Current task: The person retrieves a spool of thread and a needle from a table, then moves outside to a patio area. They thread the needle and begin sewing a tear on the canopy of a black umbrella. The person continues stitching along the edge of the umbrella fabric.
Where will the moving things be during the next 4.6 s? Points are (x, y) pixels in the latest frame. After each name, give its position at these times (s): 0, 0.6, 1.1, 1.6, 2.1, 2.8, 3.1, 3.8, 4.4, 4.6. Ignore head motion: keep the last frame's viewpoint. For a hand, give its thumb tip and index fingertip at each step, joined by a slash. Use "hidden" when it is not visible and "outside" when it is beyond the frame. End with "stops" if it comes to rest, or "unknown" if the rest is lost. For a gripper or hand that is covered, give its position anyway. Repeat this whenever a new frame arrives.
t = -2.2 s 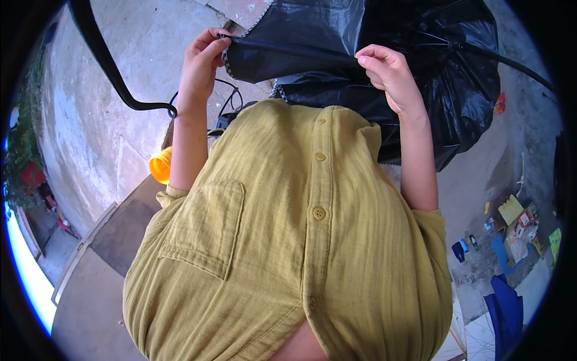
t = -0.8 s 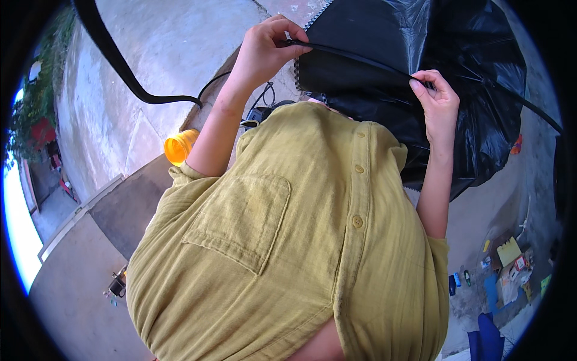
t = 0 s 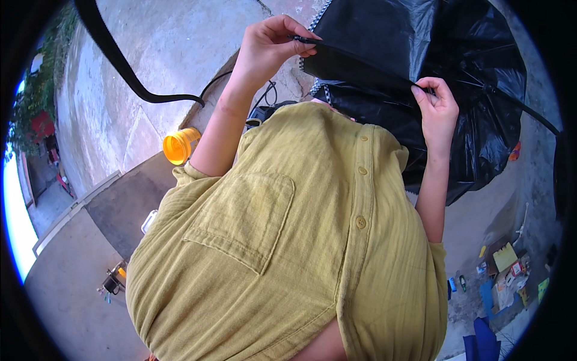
black umbrella: (428, 90) (431, 98) (442, 101) (453, 108) stops
left hand: (309, 43)/(310, 38) (308, 41)/(308, 38) (314, 44)/(319, 41) (397, 86)/(399, 78) (379, 69)/(379, 65) (382, 65)/(383, 61) (376, 59)/(375, 56) (374, 66)/(375, 64) (366, 64)/(372, 65) (364, 63)/(373, 64)
right hand: (416, 87)/(420, 83) (415, 92)/(416, 83) (412, 89)/(411, 88) (407, 89)/(406, 86) (402, 82)/(398, 74) (402, 69)/(397, 65) (391, 65)/(388, 59) (397, 76)/(396, 69) stops

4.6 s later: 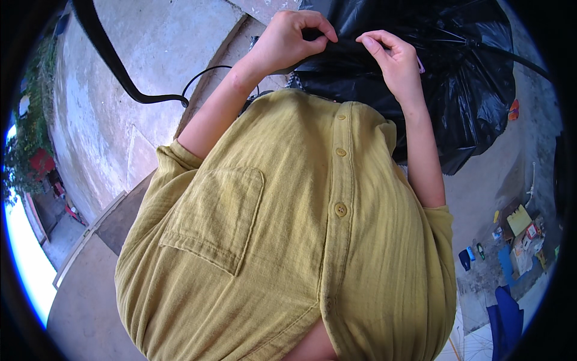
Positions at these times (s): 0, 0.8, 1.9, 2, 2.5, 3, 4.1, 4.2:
black umbrella: (428, 68) (427, 67) (427, 71) (428, 72) (411, 77) (425, 73) stops
sewing needle with black thread: hidden (351, 40) (349, 45) (349, 44) (351, 43) (352, 42) (348, 52) (348, 52)
left hand: (321, 38)/(330, 37) (328, 37)/(320, 36) (341, 45)/(341, 46) (340, 44)/(338, 45) (325, 43)/(327, 42) (330, 47)/(329, 47) (340, 53)/(338, 52) (340, 53)/(338, 52)
right hand: (363, 42)/(362, 38) (355, 43)/(353, 38) (354, 46)/(355, 41) (373, 44)/(370, 30) (414, 43)/(425, 17) (358, 39)/(351, 35) (354, 51)/(358, 53) (354, 51)/(357, 52)

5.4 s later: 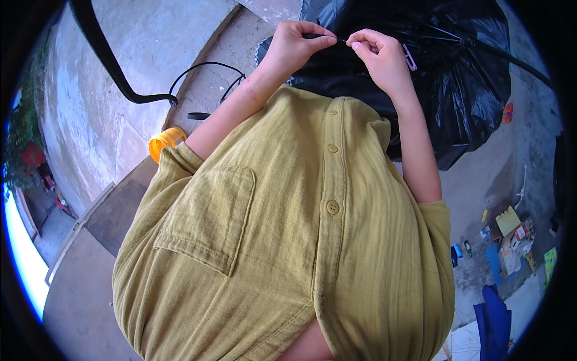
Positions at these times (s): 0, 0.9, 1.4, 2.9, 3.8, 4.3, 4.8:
black umbrella: (422, 72) (423, 64) (425, 62) (417, 53) (416, 56) stops
sewing needle with black thread: (345, 42) (349, 47) (348, 47) hidden hidden (436, 97) (347, 37)
left hand: (335, 42)/(331, 39) (342, 46)/(344, 45) (345, 45)/(345, 45) (336, 33)/(337, 35) (339, 36)/(340, 37) (341, 42)/(344, 39) (345, 41)/(347, 42)

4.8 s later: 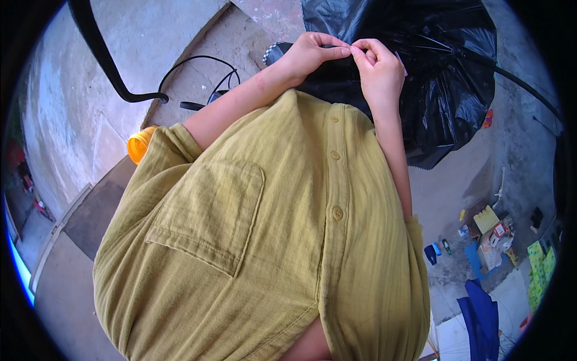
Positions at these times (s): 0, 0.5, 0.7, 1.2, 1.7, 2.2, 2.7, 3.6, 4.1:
sewing needle with black thread: (352, 47) (361, 48) (360, 53) (421, 96) (514, 288) (509, 300) (346, 48) (340, 49) (341, 46)
left hand: (349, 51)/(349, 51) (349, 49)/(350, 48) (352, 51)/(352, 49) (341, 43)/(342, 42) (339, 41)/(340, 39) (332, 41)/(333, 39) (334, 45)/(336, 42) (329, 46)/(328, 43) (335, 49)/(330, 45)
right hand: (354, 50)/(359, 47) (364, 47)/(366, 48) (360, 53)/(362, 53) (431, 99)/(419, 79) (514, 304)/(508, 302) (510, 317)/(511, 309) (357, 53)/(351, 46) (348, 53)/(341, 40) (346, 50)/(344, 45)

